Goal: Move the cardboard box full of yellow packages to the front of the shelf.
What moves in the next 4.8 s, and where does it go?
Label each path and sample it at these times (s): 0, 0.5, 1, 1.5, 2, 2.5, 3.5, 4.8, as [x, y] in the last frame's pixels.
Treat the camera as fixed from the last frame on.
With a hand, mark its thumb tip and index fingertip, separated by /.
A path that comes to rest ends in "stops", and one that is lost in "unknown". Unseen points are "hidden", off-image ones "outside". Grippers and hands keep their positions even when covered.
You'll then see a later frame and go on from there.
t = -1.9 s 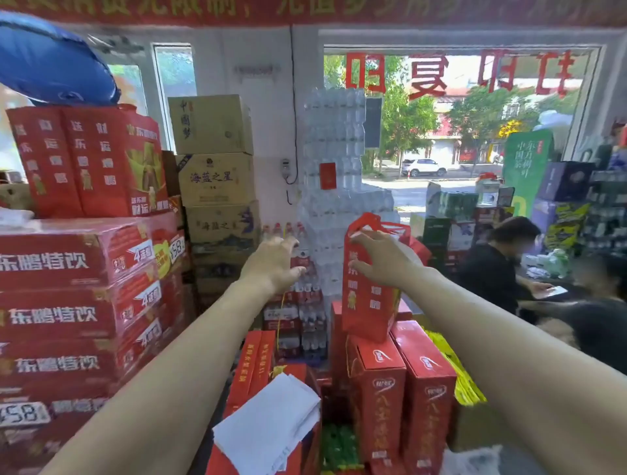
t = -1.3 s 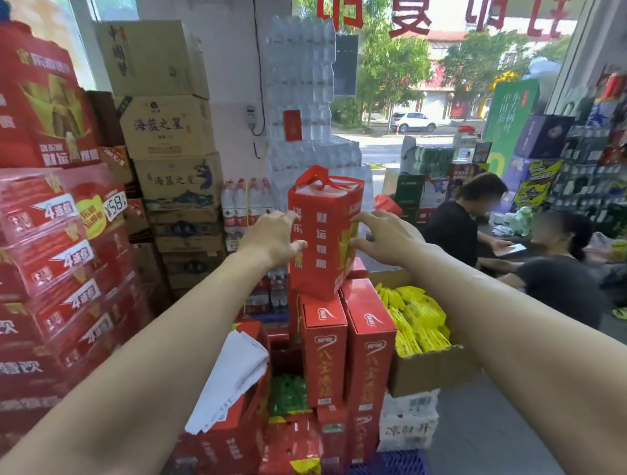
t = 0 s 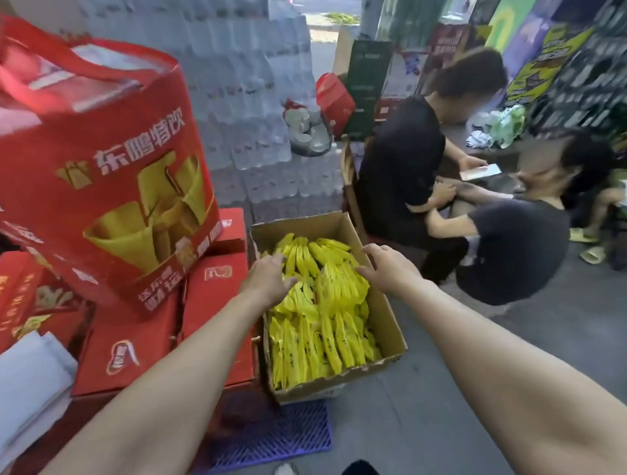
open cardboard box of yellow packages: [323, 306] [318, 303] [319, 306] [325, 308] [335, 321] [363, 371] outside hidden
left hand: [297, 277]/[283, 258] [294, 292]/[261, 284] [290, 289]/[268, 294] [283, 307]/[271, 301] [288, 321]/[279, 312] [301, 353]/[295, 341] outside unknown
right hand: [354, 267]/[362, 248] [365, 278]/[372, 262] [376, 279]/[373, 255] [371, 268]/[368, 247] [394, 284]/[384, 261] [442, 362]/[437, 330] outside unknown

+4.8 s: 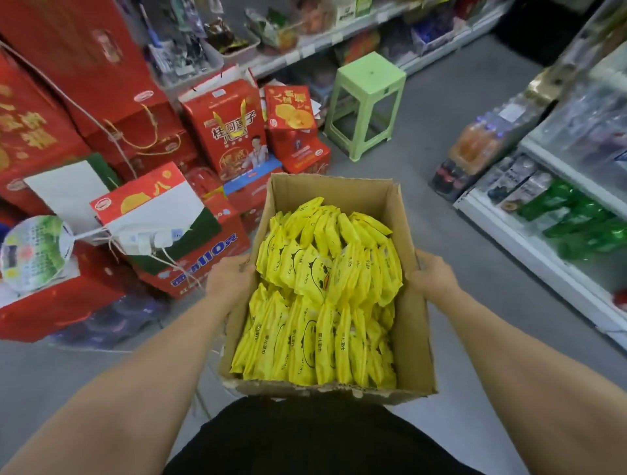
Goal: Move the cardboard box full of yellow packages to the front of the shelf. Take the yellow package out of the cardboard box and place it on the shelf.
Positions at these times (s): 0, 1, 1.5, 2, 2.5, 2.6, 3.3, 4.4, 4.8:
open cardboard box of yellow packages: [329, 288] [401, 84] [405, 53] [391, 41] [385, 45] [385, 47] [384, 36] [384, 54] [384, 54]
left hand: [253, 266]/[256, 262] [362, 47]/[362, 49] [377, 13]/[375, 23] [368, 4]/[368, 12] [359, 19]/[361, 17] [358, 22]/[359, 20] outside/[362, 6] [373, 49]/[360, 59] [369, 49]/[365, 55]
right hand: [409, 275]/[400, 259] [459, 61]/[455, 55] [454, 33]/[452, 35] [436, 29]/[436, 28] [416, 48]/[424, 46] [414, 51]/[424, 47] [414, 30]/[419, 30] [395, 41]/[386, 44] [389, 33]/[388, 39]

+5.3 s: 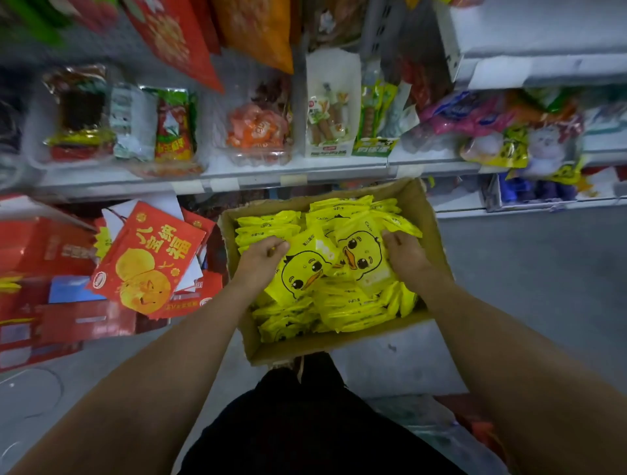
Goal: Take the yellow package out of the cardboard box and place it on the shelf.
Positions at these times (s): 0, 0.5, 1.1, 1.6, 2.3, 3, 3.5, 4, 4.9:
yellow duck package: [303, 267] [359, 217] [595, 51] outside outside outside outside outside outside
yellow duck package: [362, 252] [416, 226] outside outside outside outside outside outside outside
left hand: [286, 244]/[284, 255] [362, 218]/[357, 216] [622, 78]/[585, 58] outside outside outside outside outside outside
right hand: [383, 231]/[382, 247] [412, 225]/[411, 220] outside outside outside outside outside outside outside

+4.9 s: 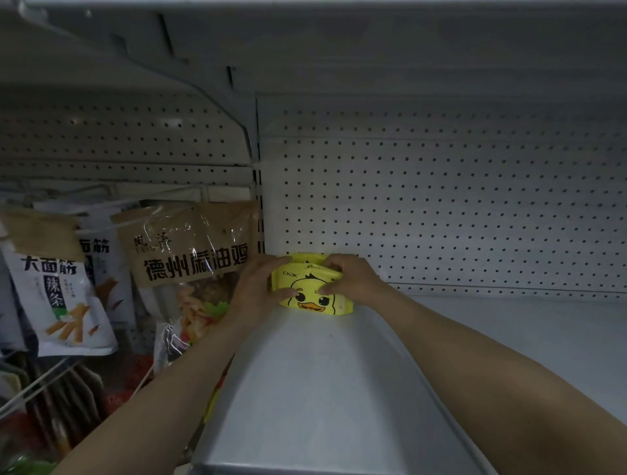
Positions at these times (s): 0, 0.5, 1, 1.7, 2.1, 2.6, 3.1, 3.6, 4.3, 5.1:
yellow duck package: [313, 290] [309, 283] [313, 276] stops
left hand: [298, 294]/[289, 261] [294, 297]/[286, 256] [285, 282]/[272, 245] outside unknown
right hand: [318, 297]/[321, 274] [314, 285]/[323, 256] [316, 271]/[322, 244] outside/[232, 443] unknown

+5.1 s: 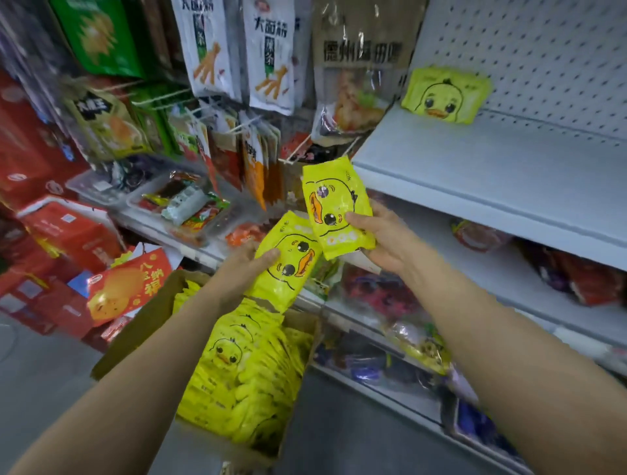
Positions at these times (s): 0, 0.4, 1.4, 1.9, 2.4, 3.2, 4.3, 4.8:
yellow duck package: [286, 261] [381, 198] [440, 109] [441, 105] [445, 81] hidden hidden hidden
yellow duck package: [338, 207] [457, 136] [534, 86] [524, 89] [446, 126] [430, 119] [429, 105] [429, 105]
left hand: [281, 253]/[281, 253] [380, 215]/[369, 196] [432, 106]/[438, 80] [431, 104]/[431, 78] [437, 83]/[435, 56] [420, 117]/[428, 78] [357, 117]/[337, 62] [204, 183]/[169, 117]
right hand: [344, 218]/[343, 203] [466, 149]/[460, 136] [539, 84]/[532, 79] [530, 84]/[525, 78] [456, 109]/[463, 97] [433, 118]/[454, 81] [416, 101]/[417, 61] [235, 165]/[237, 107]

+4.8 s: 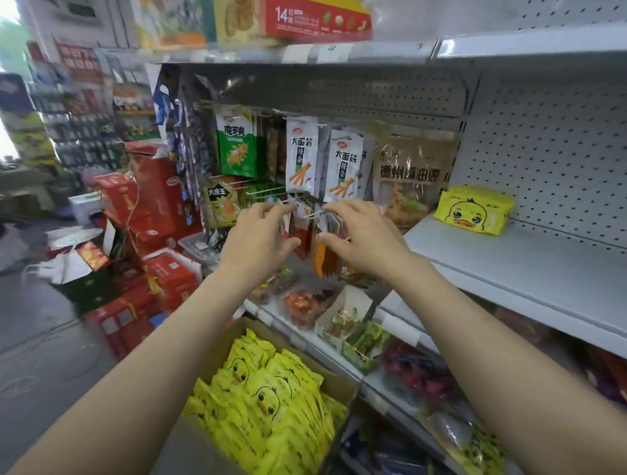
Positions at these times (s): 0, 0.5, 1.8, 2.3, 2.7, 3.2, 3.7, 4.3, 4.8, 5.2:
yellow duck package: hidden hidden hidden [226, 371] [271, 359] [393, 335] [457, 249] [465, 225] [466, 216] [465, 215]
yellow duck package: [240, 367] [240, 367] [234, 360] [249, 335] [301, 315] [443, 272] [547, 217] [541, 185] [531, 185] [509, 200]
left hand: [299, 240]/[289, 205] [220, 239]/[216, 220] [214, 391]/[224, 386] [216, 376]/[212, 370] [265, 348]/[259, 349] [396, 347]/[390, 333] [451, 254]/[451, 242] [460, 225]/[467, 212] [462, 219]/[464, 199] [462, 203]/[460, 183]
right hand: [319, 231]/[324, 203] [234, 234]/[239, 215] [237, 368]/[247, 367] [259, 338]/[261, 342] [311, 312]/[309, 322] [443, 285]/[445, 279] [545, 228]/[550, 222] [541, 193]/[548, 190] [532, 192]/[541, 188] [513, 207]/[521, 201]

